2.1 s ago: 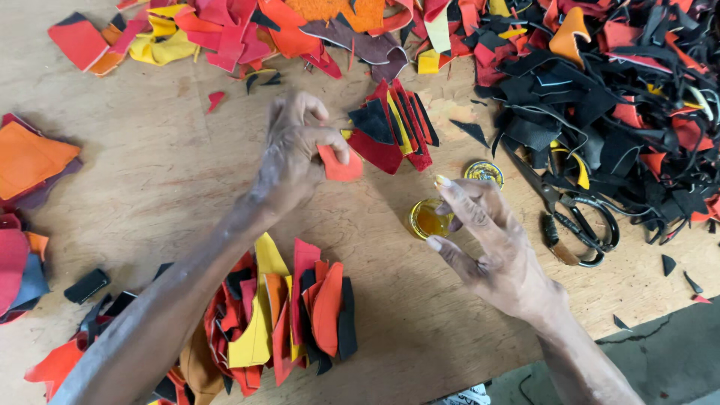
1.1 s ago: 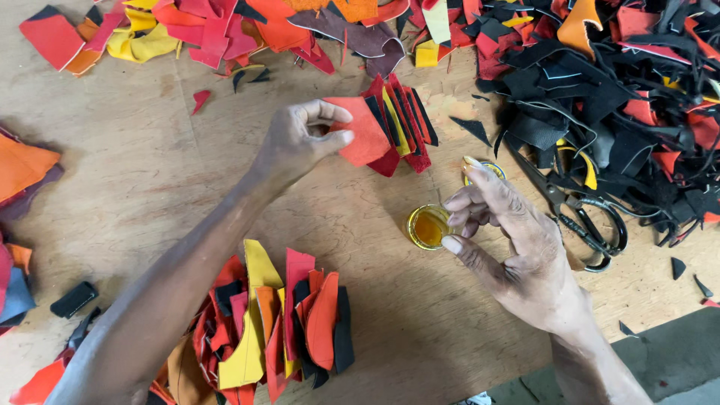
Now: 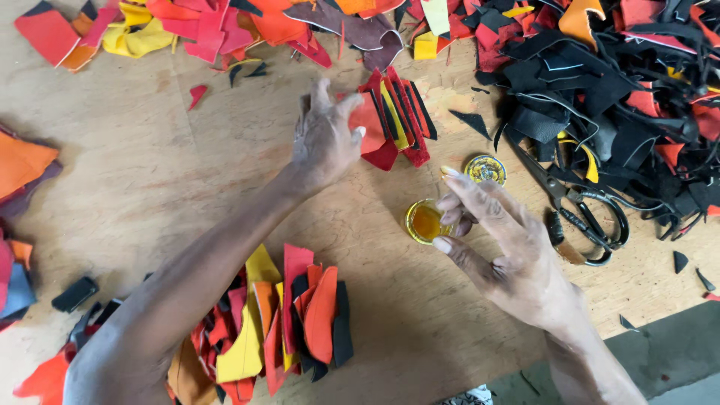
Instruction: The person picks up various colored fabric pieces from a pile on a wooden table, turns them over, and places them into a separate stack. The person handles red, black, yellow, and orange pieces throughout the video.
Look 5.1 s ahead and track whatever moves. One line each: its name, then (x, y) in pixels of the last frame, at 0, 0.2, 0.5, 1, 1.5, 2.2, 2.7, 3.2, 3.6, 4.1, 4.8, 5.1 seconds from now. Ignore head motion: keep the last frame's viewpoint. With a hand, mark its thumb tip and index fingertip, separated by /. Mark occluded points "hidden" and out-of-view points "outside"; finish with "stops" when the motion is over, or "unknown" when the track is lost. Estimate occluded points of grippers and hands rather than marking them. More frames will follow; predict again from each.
black tapered leather piece: (342, 324) (342, 324) (342, 324) (342, 324) (350, 308) (362, 283) (360, 307) (360, 330) (356, 314) (348, 282) (346, 278) (354, 299)
left hand: (360, 131)/(357, 98) (364, 163)/(356, 138) (340, 261)/(326, 242) (334, 293)/(345, 266) (344, 329)/(359, 286) (358, 278)/(357, 259) (356, 279)/(356, 244) (359, 297)/(362, 254) (354, 286)/(351, 242) (348, 269)/(336, 210) (345, 262)/(336, 208) (354, 272)/(350, 222)
right hand: (443, 244)/(453, 170) (446, 235)/(450, 164) (436, 260)/(423, 205) (438, 255)/(423, 212) (446, 254)/(428, 213) (518, 247)/(571, 205) (401, 339)/(396, 242) (398, 347)/(386, 247) (393, 343)/(374, 263) (389, 339)/(368, 291) (412, 313)/(363, 307) (425, 282)/(371, 271)

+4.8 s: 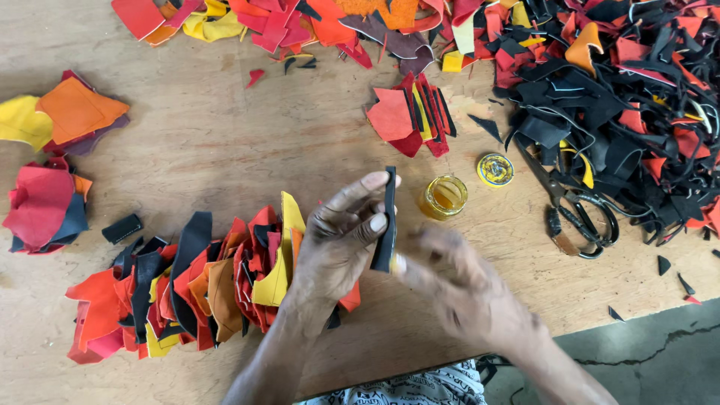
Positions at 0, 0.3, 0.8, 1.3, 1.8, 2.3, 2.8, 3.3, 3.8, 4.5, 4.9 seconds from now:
black tapered leather piece: (387, 223) (392, 238) (398, 247) (402, 255) (387, 223) (391, 206) (403, 162) (391, 135) (393, 125) stops
left hand: (381, 224)/(378, 179) (388, 232)/(389, 190) (392, 242)/(396, 199) (398, 252)/(401, 207) (381, 224)/(379, 178) (389, 224)/(383, 197) (368, 192)/(381, 175) (380, 141)/(381, 127) (383, 131)/(381, 119) (383, 135)/(383, 130) (393, 144)/(385, 130)
right hand: (430, 285)/(393, 261) (443, 258)/(403, 229) (445, 242)/(411, 228) (464, 221)/(432, 175) (434, 284)/(394, 266) (454, 284)/(431, 273) (476, 232)/(476, 204) (477, 205)/(479, 174) (476, 206)/(477, 176) (472, 211)/(472, 180) (469, 214)/(469, 182)

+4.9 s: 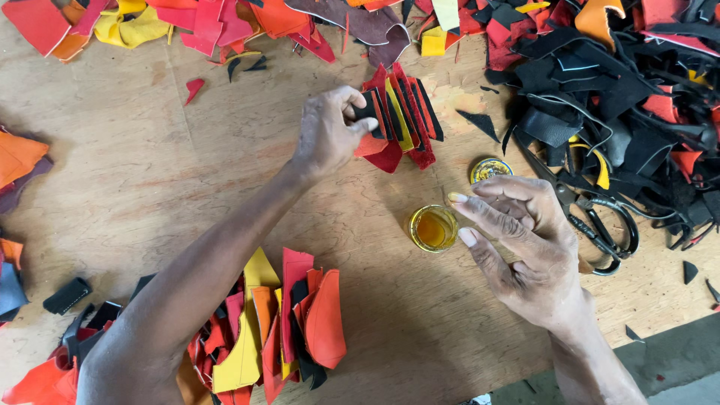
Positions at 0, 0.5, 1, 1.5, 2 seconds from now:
black tapered leather piece: (367, 115) (373, 118) (376, 127) (372, 116) (372, 116)
left hand: (373, 122)/(361, 106) (383, 152)/(373, 110) (381, 157)/(368, 98) (378, 151)/(364, 81) (354, 223)/(340, 220)
right hand: (464, 235)/(463, 203) (465, 239)/(462, 206) (460, 239)/(455, 208) (467, 240)/(464, 206) (451, 277)/(440, 224)

